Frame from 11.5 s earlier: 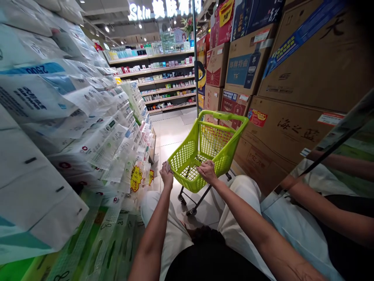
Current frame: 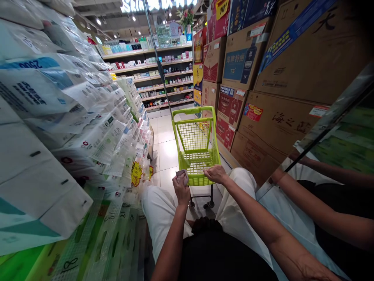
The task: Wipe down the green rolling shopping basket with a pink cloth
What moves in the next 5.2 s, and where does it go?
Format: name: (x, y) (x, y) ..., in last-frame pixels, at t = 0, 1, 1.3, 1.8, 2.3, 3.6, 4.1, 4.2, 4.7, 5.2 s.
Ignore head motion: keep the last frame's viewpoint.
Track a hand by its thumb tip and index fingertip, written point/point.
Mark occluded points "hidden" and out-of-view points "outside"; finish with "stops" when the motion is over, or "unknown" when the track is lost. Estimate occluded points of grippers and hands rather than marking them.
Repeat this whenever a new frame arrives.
pink cloth: (181, 176) (186, 170) (184, 165) (182, 164) (181, 167) (185, 174) (185, 168) (186, 167) (187, 169) (186, 173)
left hand: (184, 186)/(185, 173) (183, 178)/(191, 169) (185, 174)/(190, 165) (187, 171)/(183, 159) (187, 175)/(186, 164) (191, 179)/(186, 168) (190, 173)/(183, 162) (189, 174)/(185, 162) (190, 176)/(186, 164) (189, 177)/(185, 166)
right hand: (204, 170)/(209, 176) (208, 170)/(211, 177) (208, 169)/(212, 176) (212, 169)/(216, 176) (211, 170)/(215, 176) (203, 173)/(205, 177) (200, 177)/(204, 183) (200, 177)/(205, 183) (201, 179)/(207, 183) (204, 179)/(209, 185)

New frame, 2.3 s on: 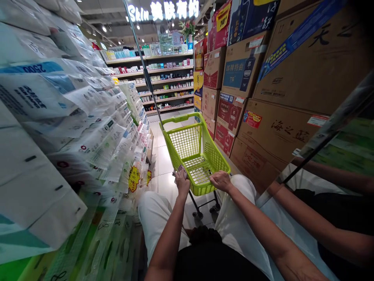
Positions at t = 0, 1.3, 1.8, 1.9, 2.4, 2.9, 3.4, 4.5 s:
pink cloth: (181, 173) (184, 180) (184, 174) (185, 173) (186, 175) (185, 179) hidden (184, 173)
right hand: (211, 176)/(214, 183) (202, 180)/(204, 184) (199, 184)/(203, 190) (199, 184)/(204, 191) (200, 186)/(206, 191) (204, 187)/(209, 193) (201, 182)/(206, 190) (200, 185)/(204, 189)

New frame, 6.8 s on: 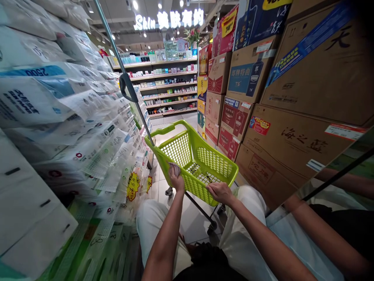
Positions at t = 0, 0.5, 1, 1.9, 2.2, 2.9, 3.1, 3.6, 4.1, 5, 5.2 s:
pink cloth: (175, 169) (183, 177) (185, 171) (202, 182) (192, 174) (192, 172) (196, 175) (190, 171) (193, 170) (184, 166) (183, 167)
left hand: (177, 177)/(172, 166) (186, 186)/(183, 171) (185, 182)/(188, 169) (201, 191)/(208, 183) (193, 186)/(200, 177) (191, 186)/(198, 175) (195, 187)/(202, 177) (189, 179)/(195, 171) (193, 182)/(199, 171) (182, 179)/(189, 167) (182, 180)/(186, 166)
right hand: (207, 187)/(211, 193) (208, 187)/(212, 194) (212, 186)/(215, 195) (221, 194)/(215, 184) (219, 195)/(214, 184) (216, 195)/(211, 185) (216, 194)/(210, 185) (219, 193)/(211, 189) (215, 186)/(212, 186) (215, 180)/(215, 184) (215, 177)/(214, 181)

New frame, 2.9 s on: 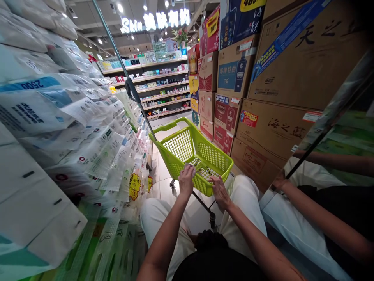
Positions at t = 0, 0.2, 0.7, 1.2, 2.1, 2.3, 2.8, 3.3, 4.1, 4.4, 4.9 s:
green rolling shopping basket: (189, 157) (190, 157) (191, 158) (188, 157) (185, 158) (185, 159) (184, 162) (185, 162) stops
pink cloth: (189, 168) (193, 170) (188, 166) (190, 166) (182, 163) (181, 164) (168, 163) (157, 159) (158, 166) (171, 167) (179, 169)
left hand: (190, 180)/(196, 169) (194, 180)/(200, 171) (188, 174)/(193, 166) (192, 177)/(196, 166) (181, 175)/(187, 163) (181, 176)/(184, 163) (171, 174)/(174, 161) (159, 170)/(162, 157) (163, 172)/(158, 162) (173, 176)/(174, 165) (179, 180)/(182, 169)
right hand: (213, 186)/(208, 177) (214, 185)/(208, 177) (216, 184)/(209, 181) (212, 178)/(209, 178) (212, 172)/(212, 177) (211, 170)/(211, 174) (203, 168)/(204, 172) (197, 169)/(199, 171) (197, 171)/(201, 171) stops

